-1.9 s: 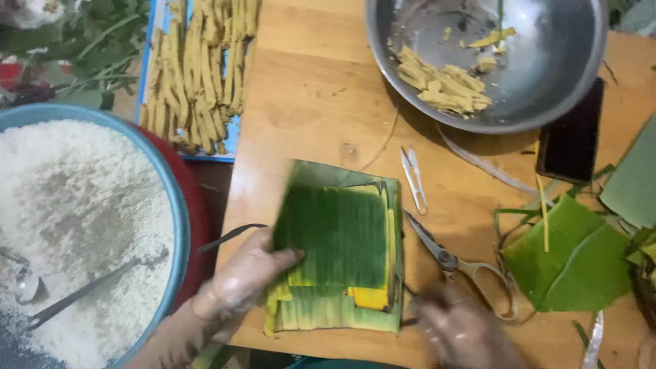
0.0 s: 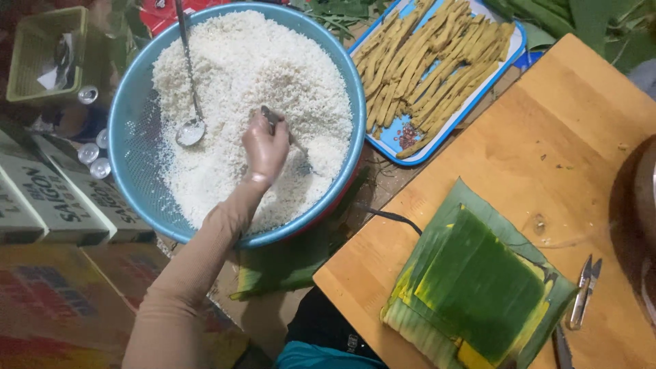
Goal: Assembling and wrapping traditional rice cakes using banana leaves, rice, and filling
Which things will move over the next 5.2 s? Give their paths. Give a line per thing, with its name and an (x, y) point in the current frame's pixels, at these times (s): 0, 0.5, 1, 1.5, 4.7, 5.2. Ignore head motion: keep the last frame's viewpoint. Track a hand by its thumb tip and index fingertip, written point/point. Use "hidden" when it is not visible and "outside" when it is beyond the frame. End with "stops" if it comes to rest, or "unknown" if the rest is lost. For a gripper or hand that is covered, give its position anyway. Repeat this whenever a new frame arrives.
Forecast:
small metal ladle: (289, 138) (263, 136) (300, 119) (516, 283) (418, 231) (332, 177)
short piece of yellow filling: hidden hidden hidden hidden outside (582, 252)
left hand: (281, 121)/(284, 118) (238, 124)/(234, 120) (260, 100)/(259, 94) (447, 305)/(468, 299) (353, 221)/(377, 230) (273, 176)/(227, 197)

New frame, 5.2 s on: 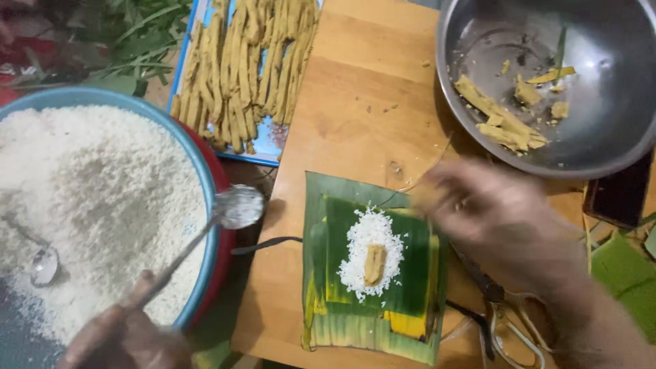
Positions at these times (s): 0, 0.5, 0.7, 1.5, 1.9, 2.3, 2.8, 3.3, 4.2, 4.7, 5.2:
layered banana leaf wrapper: (374, 266) (374, 266) (374, 266) (374, 266) (374, 266) (374, 266) (374, 266) (374, 266) (382, 280) (392, 300) (383, 297)
small metal ladle: (184, 253) (121, 263) (141, 250) (132, 236) (98, 240) (209, 242) (352, 272) (241, 248) (120, 259) stops
short piece of yellow filling: (424, 197) (379, 238) (377, 238) (377, 238) (377, 238) (377, 238) (377, 238) (377, 238) (377, 238) hidden hidden
left hand: (128, 287)/(76, 349) (85, 295)/(79, 288) (125, 261)/(118, 247) (74, 257)/(64, 255) (29, 268)/(16, 265) (144, 271)/(135, 259) outside/(355, 350) (191, 281)/(181, 278) (333, 279)/(322, 279) (369, 299)/(363, 295) (373, 288)/(362, 288)
right hand: (433, 210)/(427, 189) (397, 251)/(385, 222) (429, 254)/(420, 240) (446, 252)/(440, 247) (449, 253)/(441, 243) (440, 253)/(432, 244) (439, 256)/(427, 248) (459, 273)/(444, 259) (427, 305)/(448, 314) (409, 314)/(409, 287) (392, 317)/(385, 280)

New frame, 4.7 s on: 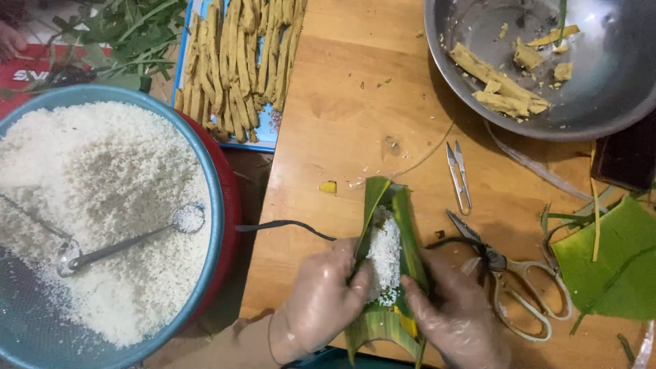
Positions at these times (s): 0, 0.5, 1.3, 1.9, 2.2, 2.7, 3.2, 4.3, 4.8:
layered banana leaf wrapper: (386, 266) (377, 264) (375, 261) (386, 264) (388, 263) (388, 264) (382, 263) (392, 256) (394, 254)
black tie string: (285, 222) (285, 222) (285, 222) (285, 222) (285, 222) (285, 222) (281, 226) (399, 221) (396, 219)
thin green leaf strand: hidden hidden hidden hidden hidden (448, 289) (496, 171) (444, 216) (444, 216)
left hand: (364, 266)/(358, 263) (368, 256)/(358, 257) (351, 265)/(363, 256) (380, 262)/(363, 241) (394, 267)/(368, 242) (392, 269)/(367, 244) (388, 265)/(377, 269) (395, 269)/(388, 258) (392, 274)/(386, 259)
right hand: (406, 280)/(407, 254) (388, 283)/(379, 247) (378, 281)/(383, 247) (393, 282)/(388, 250) (398, 261)/(408, 258) (476, 252)/(477, 258) (322, 237)/(339, 231) (420, 280)/(410, 276) (412, 276)/(396, 275)

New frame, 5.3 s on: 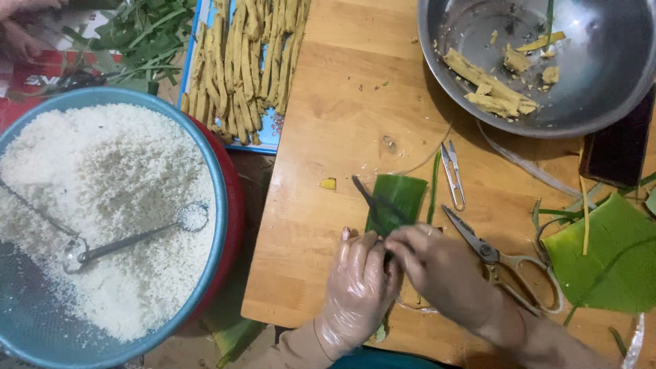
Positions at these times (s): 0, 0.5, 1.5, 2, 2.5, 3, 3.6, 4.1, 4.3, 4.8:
layered banana leaf wrapper: (390, 241) (388, 251) (382, 259) (384, 259) (386, 263) (386, 263) (386, 263) (386, 263) (386, 263) (388, 273)
black tie string: (375, 208) (392, 243) (384, 255) (385, 255) (395, 240) (404, 223) (387, 241) (382, 251) (380, 252) (400, 257)
left hand: (392, 257)/(385, 250) (386, 259)/(386, 253) (360, 273)/(348, 275) (379, 274)/(361, 252) (375, 251)/(371, 264) (386, 249)/(383, 248) (390, 261)/(388, 261) (389, 271)/(391, 262) (394, 269)/(386, 265) (388, 306)/(363, 284)
right hand: (388, 248)/(389, 242) (402, 256)/(397, 256) (410, 259)/(410, 257) (410, 258)/(411, 258) (414, 258)/(404, 246) (400, 257)/(407, 254) (401, 266)/(404, 257) (395, 269)/(396, 268) (400, 268)/(394, 267) (425, 221)/(438, 222)

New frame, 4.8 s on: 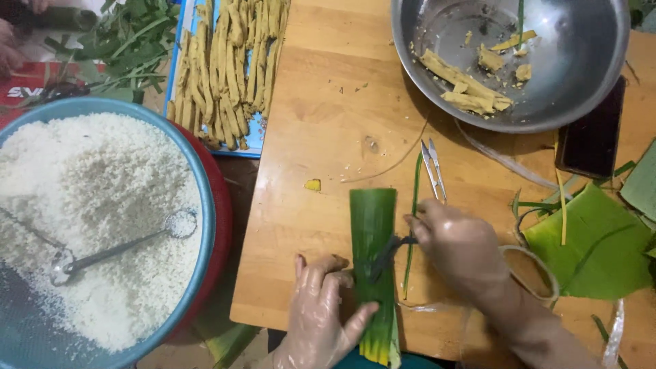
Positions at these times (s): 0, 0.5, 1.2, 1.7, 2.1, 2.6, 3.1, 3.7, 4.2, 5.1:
layered banana leaf wrapper: (374, 272) (378, 265) (391, 309) (409, 319) (409, 311) (408, 263) (419, 275) (423, 295) (415, 304) (404, 279)
large gold-handled scissors: (497, 261) (497, 261) (497, 261) (474, 256) (490, 248) (520, 293) (491, 296) (470, 244) (463, 247) (463, 247)
left hand: (374, 304)/(350, 283) (386, 307)/(352, 262) (416, 354)/(419, 274) (430, 309)/(431, 291) (430, 336)/(433, 295) (431, 300)/(439, 253) (442, 298)/(446, 276) (442, 317)/(448, 261) (430, 294)/(436, 279) (435, 287)/(420, 262)
right hand: (411, 220)/(423, 220) (387, 187)/(384, 169) (386, 348)/(385, 341) (469, 286)/(477, 250) (506, 290)/(509, 241) (512, 344)/(516, 251) (464, 335)/(494, 255) (459, 273)/(470, 250) (432, 305)/(398, 274) (439, 290)/(421, 266)

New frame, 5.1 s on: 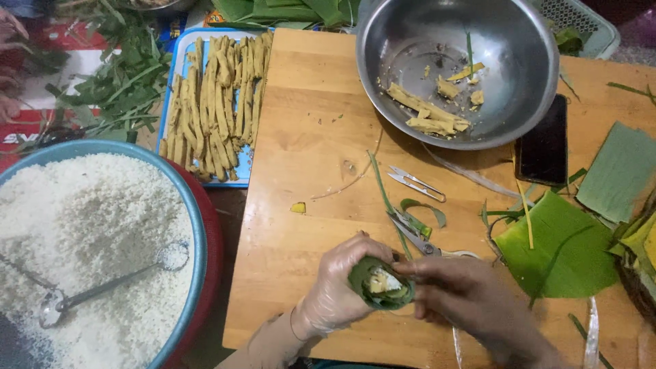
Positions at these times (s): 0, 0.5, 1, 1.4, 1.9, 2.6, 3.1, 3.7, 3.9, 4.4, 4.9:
layered banana leaf wrapper: (380, 284) (372, 273) (366, 275) (367, 274) (378, 275) (375, 276) (367, 278) (354, 277) (357, 276) (370, 281) (368, 267)
wide banana leaf strip: hidden hidden hidden hidden hidden (621, 159) (408, 266) (376, 285) (378, 271) (372, 280) (369, 266)
wide banana leaf strip: hidden hidden hidden hidden hidden hidden (588, 168) (588, 168) (588, 168) (588, 168) (642, 161)
left hand: (407, 288)/(392, 266) (380, 291)/(376, 249) (363, 277)/(379, 258) (362, 271)/(376, 251) (365, 272)/(375, 255) (368, 282)/(364, 260) (369, 281)/(365, 261) (364, 282)/(358, 264) (361, 286)/(359, 259) (388, 296)/(387, 264) (383, 292)/(385, 258)
right hand: (412, 292)/(395, 271) (382, 274)/(385, 260) (386, 279)/(384, 258) (368, 305)/(358, 255) (380, 294)/(366, 257) (619, 181)/(622, 192) (431, 315)/(464, 275) (376, 317)/(380, 271) (376, 316)/(369, 271) (475, 237)/(457, 216) (643, 195)/(634, 191)

